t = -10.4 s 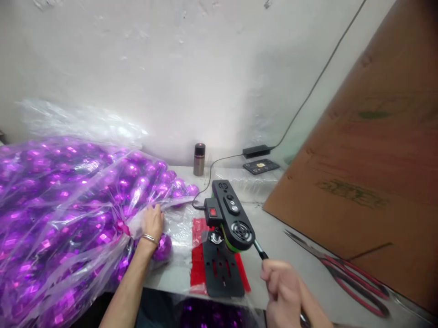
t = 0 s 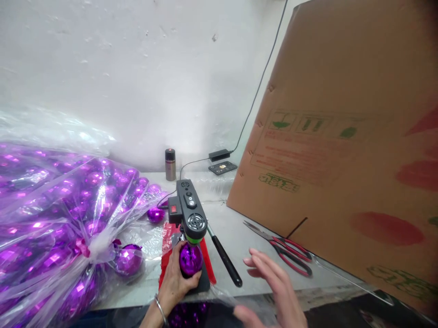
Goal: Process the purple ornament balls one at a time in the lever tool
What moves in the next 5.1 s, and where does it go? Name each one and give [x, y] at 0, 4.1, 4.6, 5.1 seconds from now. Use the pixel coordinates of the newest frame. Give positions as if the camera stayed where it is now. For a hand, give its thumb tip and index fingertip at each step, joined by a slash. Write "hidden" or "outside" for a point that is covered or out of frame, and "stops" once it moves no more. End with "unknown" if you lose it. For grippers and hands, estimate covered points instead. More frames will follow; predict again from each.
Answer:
purple faceted ornament ball: [156, 214] [152, 219] [166, 268] [175, 262]
left hand: [195, 271]/[185, 243] [158, 213]/[151, 213] [170, 268]/[161, 254] [180, 269]/[170, 246]
right hand: [238, 302]/[243, 260] [222, 238]/[213, 264] [219, 236]/[215, 264] [220, 235]/[215, 263]

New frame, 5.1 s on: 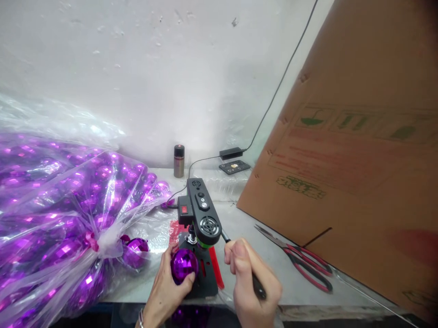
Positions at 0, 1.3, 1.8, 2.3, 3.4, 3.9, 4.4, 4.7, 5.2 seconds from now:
purple faceted ornament ball: [184, 266] [192, 261] [198, 261] stops
black-handled press lever: [245, 266] [247, 268] [247, 269] [248, 273] [241, 276] [241, 277] [241, 278] [241, 279] [246, 265]
left hand: [187, 269]/[176, 244] [194, 270]/[186, 243] [201, 270]/[194, 244] [206, 271]/[193, 243] [202, 273]/[190, 246] [202, 272]/[190, 246] [202, 272]/[190, 246] [204, 272]/[190, 245] [202, 279]/[186, 248]
right hand: [235, 244]/[229, 274] [234, 244]/[233, 274] [235, 244]/[230, 275] [239, 247]/[228, 275] [239, 264]/[230, 295] [236, 264]/[229, 293] unknown

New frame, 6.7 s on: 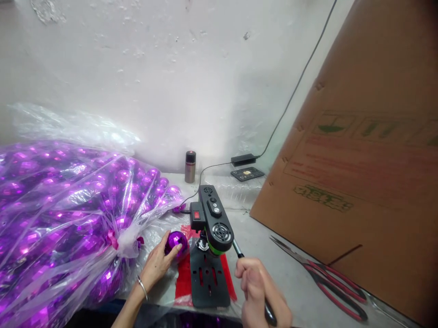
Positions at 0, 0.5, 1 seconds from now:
purple faceted ornament ball: [177, 246] [179, 253] [200, 265]
left hand: [180, 244]/[173, 230] [166, 243]/[179, 244] [204, 276]/[193, 250]
right hand: [249, 265]/[241, 289] [249, 250]/[243, 280] [249, 253]/[242, 281]

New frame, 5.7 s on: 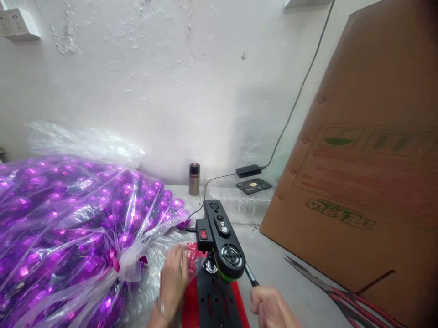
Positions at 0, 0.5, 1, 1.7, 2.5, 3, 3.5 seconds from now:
purple faceted ornament ball: [183, 223] [178, 246] [172, 282] [182, 288] [212, 294] [215, 294] [200, 291]

